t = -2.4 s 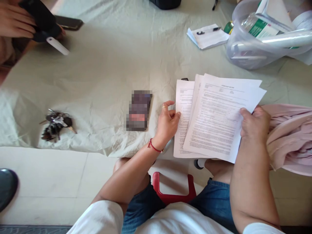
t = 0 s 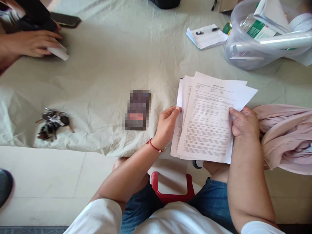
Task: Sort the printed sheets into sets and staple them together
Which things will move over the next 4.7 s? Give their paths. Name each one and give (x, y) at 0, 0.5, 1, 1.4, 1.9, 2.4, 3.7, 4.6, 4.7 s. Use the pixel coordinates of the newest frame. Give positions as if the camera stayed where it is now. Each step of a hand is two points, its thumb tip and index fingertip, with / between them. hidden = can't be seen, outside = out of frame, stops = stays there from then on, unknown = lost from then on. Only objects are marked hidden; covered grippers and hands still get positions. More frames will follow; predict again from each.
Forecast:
left hand: (182, 106)/(181, 112) (182, 107)/(183, 112) (180, 108)/(181, 112) (180, 109)/(180, 112) (181, 108)/(179, 113) (183, 109)/(179, 112) (181, 118)/(184, 120) (181, 110)/(180, 117) (179, 111)/(180, 117)
right hand: (226, 107)/(231, 106) (224, 107)/(229, 106) (226, 107)/(230, 105) (226, 107)/(228, 106) (226, 108)/(228, 107) (228, 108)/(229, 108) (238, 106)/(243, 102) (226, 106)/(230, 104) (226, 107)/(229, 104)

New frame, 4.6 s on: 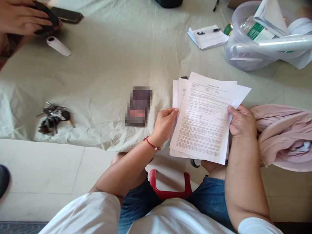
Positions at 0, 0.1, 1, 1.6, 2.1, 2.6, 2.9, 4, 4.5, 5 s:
stack of printed sheets: (205, 118) (204, 118) (204, 120) (209, 117) (212, 114) (206, 118) (206, 118) (206, 117) (209, 113) (204, 118)
left hand: (181, 108)/(180, 115) (179, 109)/(180, 114) (180, 108)/(176, 111) (177, 110)/(176, 111) (180, 112)/(173, 105) (179, 112)/(181, 111) (182, 106)/(181, 113) (181, 107)/(175, 112) (177, 111)/(171, 107) unknown
right hand: (225, 105)/(228, 103) (224, 106)/(228, 103) (224, 107)/(230, 105) (234, 107)/(238, 103) (236, 106)/(242, 102) (228, 105)/(233, 104) (227, 105)/(231, 103) (231, 105)/(235, 102) (236, 103)/(242, 100) (227, 104)/(229, 103)

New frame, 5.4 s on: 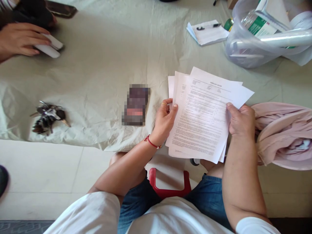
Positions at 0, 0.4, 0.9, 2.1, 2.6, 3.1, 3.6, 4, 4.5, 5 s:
stack of printed sheets: (201, 116) (204, 116) (200, 118) (200, 120) (201, 120) (202, 121) stops
left hand: (177, 101)/(175, 102) (175, 109)/(168, 99) (177, 107)/(163, 95) (182, 105)/(175, 102) (174, 100)/(174, 105) (172, 99)/(173, 106) (174, 100)/(173, 105) (177, 101)/(175, 103) (175, 101)/(174, 104) (179, 104)/(175, 104)
right hand: (225, 102)/(227, 101) (227, 103)/(229, 101) (224, 103)/(227, 102) (219, 107)/(223, 103) (221, 106)/(225, 103) (222, 106)/(229, 102) (221, 107)/(228, 102) (217, 108)/(222, 103) (223, 107)/(230, 102) (220, 108)/(226, 104)

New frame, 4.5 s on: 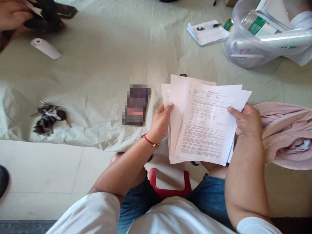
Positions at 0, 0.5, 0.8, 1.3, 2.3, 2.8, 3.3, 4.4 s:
left hand: (176, 101)/(175, 104) (179, 104)/(176, 104) (175, 108)/(171, 100) unknown

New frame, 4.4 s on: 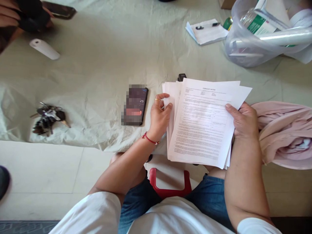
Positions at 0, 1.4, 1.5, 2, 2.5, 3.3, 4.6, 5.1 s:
stack of printed sheets: (202, 122) (202, 124) (201, 124) (197, 124) (196, 124) (194, 124) (239, 66) (231, 128)
left hand: (173, 103)/(169, 98) (173, 99)/(168, 105) (172, 100)/(168, 105) (171, 99)/(168, 106) (176, 102)/(169, 105) (173, 102)/(167, 105) (188, 118)/(179, 112) (185, 123)/(186, 120)
right hand: (223, 104)/(227, 101) (227, 101)/(231, 103) (224, 101)/(228, 103) (219, 101)/(222, 103) (217, 100)/(220, 103) (216, 101)/(220, 99) (241, 113)/(238, 92) (224, 118)/(213, 114)

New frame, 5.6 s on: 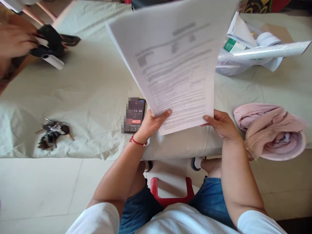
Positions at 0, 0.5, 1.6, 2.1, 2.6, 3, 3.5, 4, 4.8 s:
stack of printed sheets: (179, 81) (182, 100) (191, 132) (191, 134) (195, 133) (197, 135) (198, 137) (198, 138) (195, 140)
left hand: (174, 111)/(172, 108) (166, 103)/(171, 103) (174, 108)/(178, 115) (177, 109)/(180, 116) (178, 110)/(179, 116) (179, 109)/(172, 121) (177, 113)/(174, 118) (178, 114)/(173, 120) (173, 115)/(174, 120)
right hand: (203, 117)/(199, 113) (202, 124)/(198, 122) (214, 109)/(210, 111) (213, 109)/(211, 112) unknown

